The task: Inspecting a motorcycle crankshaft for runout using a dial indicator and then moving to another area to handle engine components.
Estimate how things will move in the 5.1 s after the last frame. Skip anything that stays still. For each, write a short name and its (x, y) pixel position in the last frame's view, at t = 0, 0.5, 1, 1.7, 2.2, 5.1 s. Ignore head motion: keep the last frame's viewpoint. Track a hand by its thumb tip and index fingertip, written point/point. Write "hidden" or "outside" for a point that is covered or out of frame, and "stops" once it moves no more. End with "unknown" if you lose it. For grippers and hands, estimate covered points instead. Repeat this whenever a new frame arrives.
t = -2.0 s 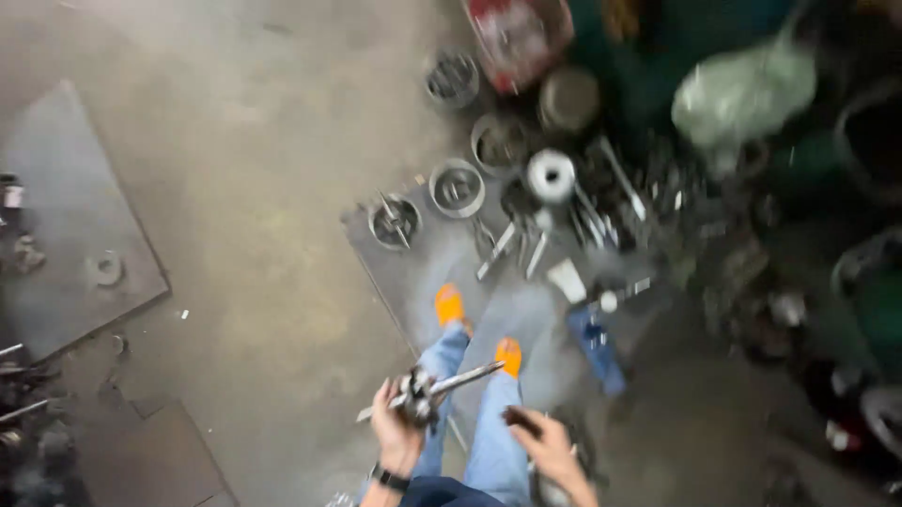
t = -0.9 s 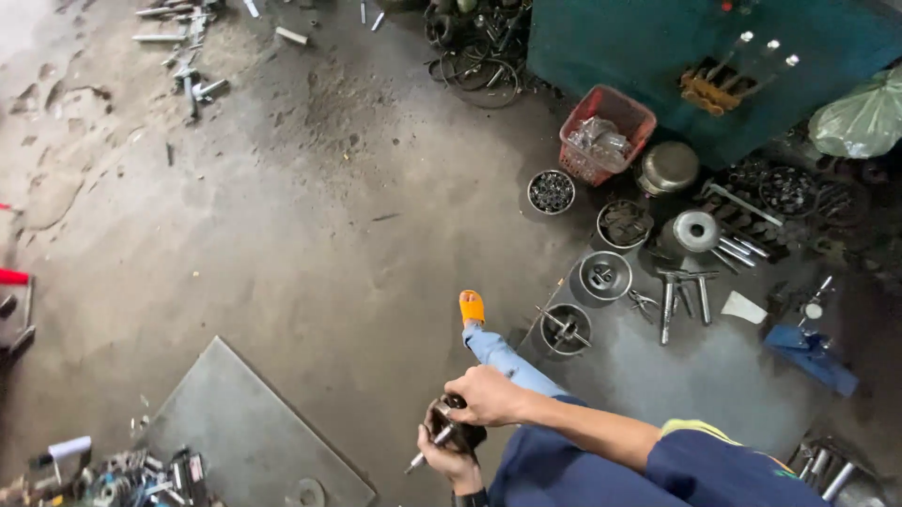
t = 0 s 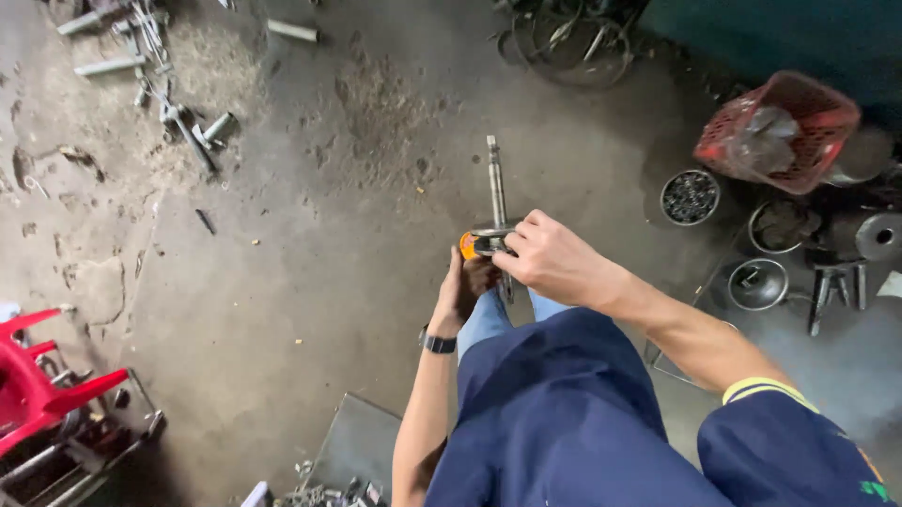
steel motorcycle crankshaft: (498, 242) (432, 159) (386, 137) (359, 124) (358, 113) (365, 104)
gray wrapped ring stand: outside outside outside (473, 6) (406, 42) (412, 55)
left hand: (457, 249)/(495, 255) (448, 194)/(448, 204) (408, 146)/(392, 144) (370, 124)/(375, 134) (367, 109)/(371, 123) (378, 94)/(387, 108)
right hand: (516, 263)/(512, 260) (458, 114)/(448, 105) outside (465, 0)/outside (399, 40)/(401, 30) outside

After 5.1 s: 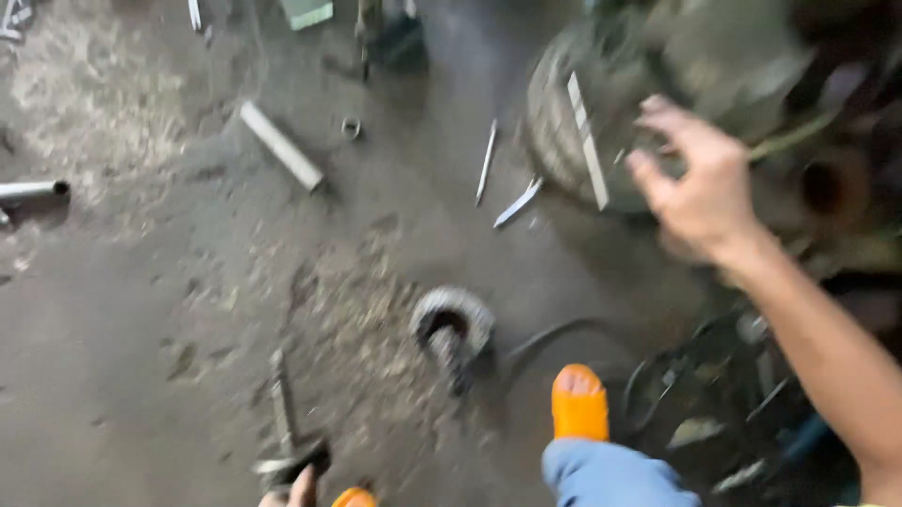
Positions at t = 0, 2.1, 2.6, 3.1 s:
steel motorcycle crankshaft: (292, 456) hidden (380, 405) (391, 385)
right hand: (634, 154)/(642, 116) (794, 386)/(822, 402) unknown

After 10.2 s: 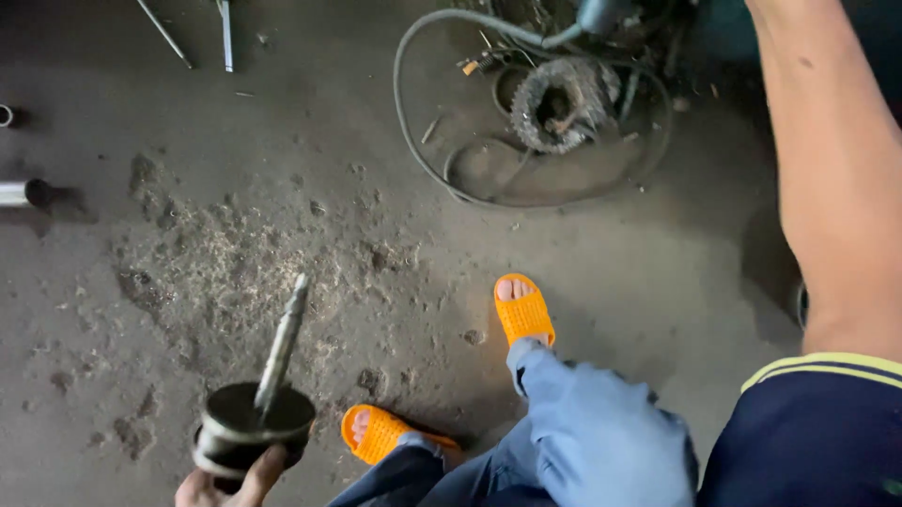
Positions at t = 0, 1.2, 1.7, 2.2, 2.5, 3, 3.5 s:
steel motorcycle crankshaft: (257, 422) hidden hidden (253, 428) (274, 501) outside outside
gray wrapped ring stand: (564, 104) (564, 104) (564, 104) (561, 104) (525, 56) (269, 168) (241, 188)
blue corded die grinder: (600, 14) (623, 256) (621, 232) (615, 239) stops
right hand: (504, 413)/(535, 415) (609, 262)/(624, 273) (614, 233)/(621, 259) (566, 96)/(607, 73) (534, 31)/(561, 14) (260, 176)/(261, 131) (202, 212)/(230, 153)

